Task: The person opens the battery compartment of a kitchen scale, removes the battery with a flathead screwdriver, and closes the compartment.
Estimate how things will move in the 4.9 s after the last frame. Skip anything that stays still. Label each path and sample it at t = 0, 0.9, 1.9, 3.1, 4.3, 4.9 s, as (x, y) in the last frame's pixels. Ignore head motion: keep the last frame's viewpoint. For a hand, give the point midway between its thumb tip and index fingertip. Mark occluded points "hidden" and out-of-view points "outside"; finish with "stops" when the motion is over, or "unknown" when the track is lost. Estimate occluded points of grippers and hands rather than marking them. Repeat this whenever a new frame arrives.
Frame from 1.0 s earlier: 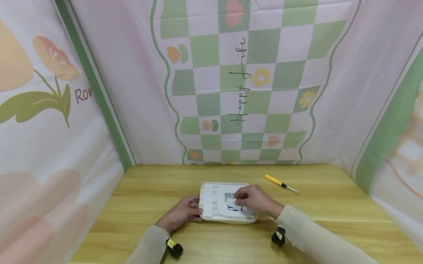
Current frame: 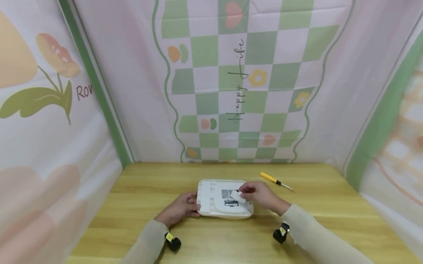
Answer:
small white battery cover: (238, 197) (254, 197) (270, 197) (279, 197) stops
right hand: (248, 193) (265, 194) (281, 194) (289, 195) (290, 195) (290, 180)

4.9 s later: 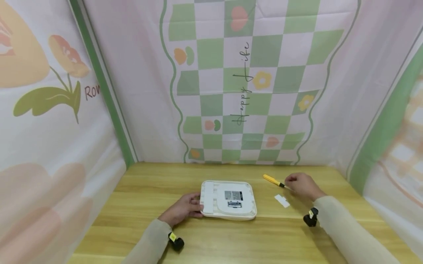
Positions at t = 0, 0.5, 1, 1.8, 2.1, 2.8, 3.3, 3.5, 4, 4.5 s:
yellow-handled screwdriver: (278, 183) (278, 183) (273, 180) (273, 176) (275, 169) (279, 170) (283, 173) (284, 173) (291, 179) (291, 179)
right hand: (293, 182) (287, 177) (280, 182) (281, 177) (285, 170) (287, 164) (291, 168) (294, 170) (304, 177) (302, 179)

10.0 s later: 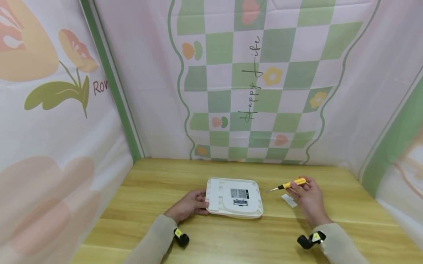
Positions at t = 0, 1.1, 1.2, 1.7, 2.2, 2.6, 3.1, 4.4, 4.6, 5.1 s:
yellow-handled screwdriver: (288, 185) (271, 188) (270, 188) (268, 192) (266, 192) (265, 192) (264, 192) (268, 196) stops
right hand: (304, 180) (285, 181) (284, 182) (281, 186) (279, 186) (277, 186) (277, 187) (283, 191) stops

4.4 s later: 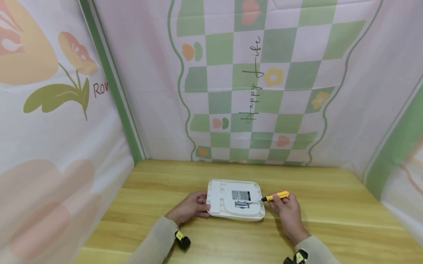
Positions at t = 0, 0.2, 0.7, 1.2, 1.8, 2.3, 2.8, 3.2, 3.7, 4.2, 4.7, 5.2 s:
yellow-handled screwdriver: (270, 198) (270, 198) (270, 198) (271, 198) (272, 198) (273, 196) (269, 197) (267, 197) (263, 196) (258, 196) (269, 199) (271, 201)
right hand: (286, 193) (285, 193) (286, 193) (286, 193) (288, 192) (287, 190) (282, 191) (280, 191) (272, 192) (266, 193) (283, 194) (286, 196)

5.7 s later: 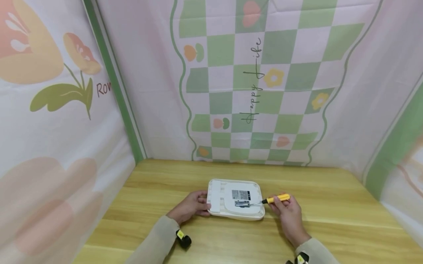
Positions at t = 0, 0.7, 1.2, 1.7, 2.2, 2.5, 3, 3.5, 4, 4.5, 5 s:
yellow-handled screwdriver: (270, 200) (270, 201) (271, 200) (271, 201) (273, 197) (273, 197) (280, 190) (288, 188) (291, 185) (301, 183) (307, 182)
right hand: (285, 195) (285, 195) (286, 195) (286, 195) (287, 192) (287, 191) (294, 181) (301, 177) (306, 173) (312, 171) (318, 170)

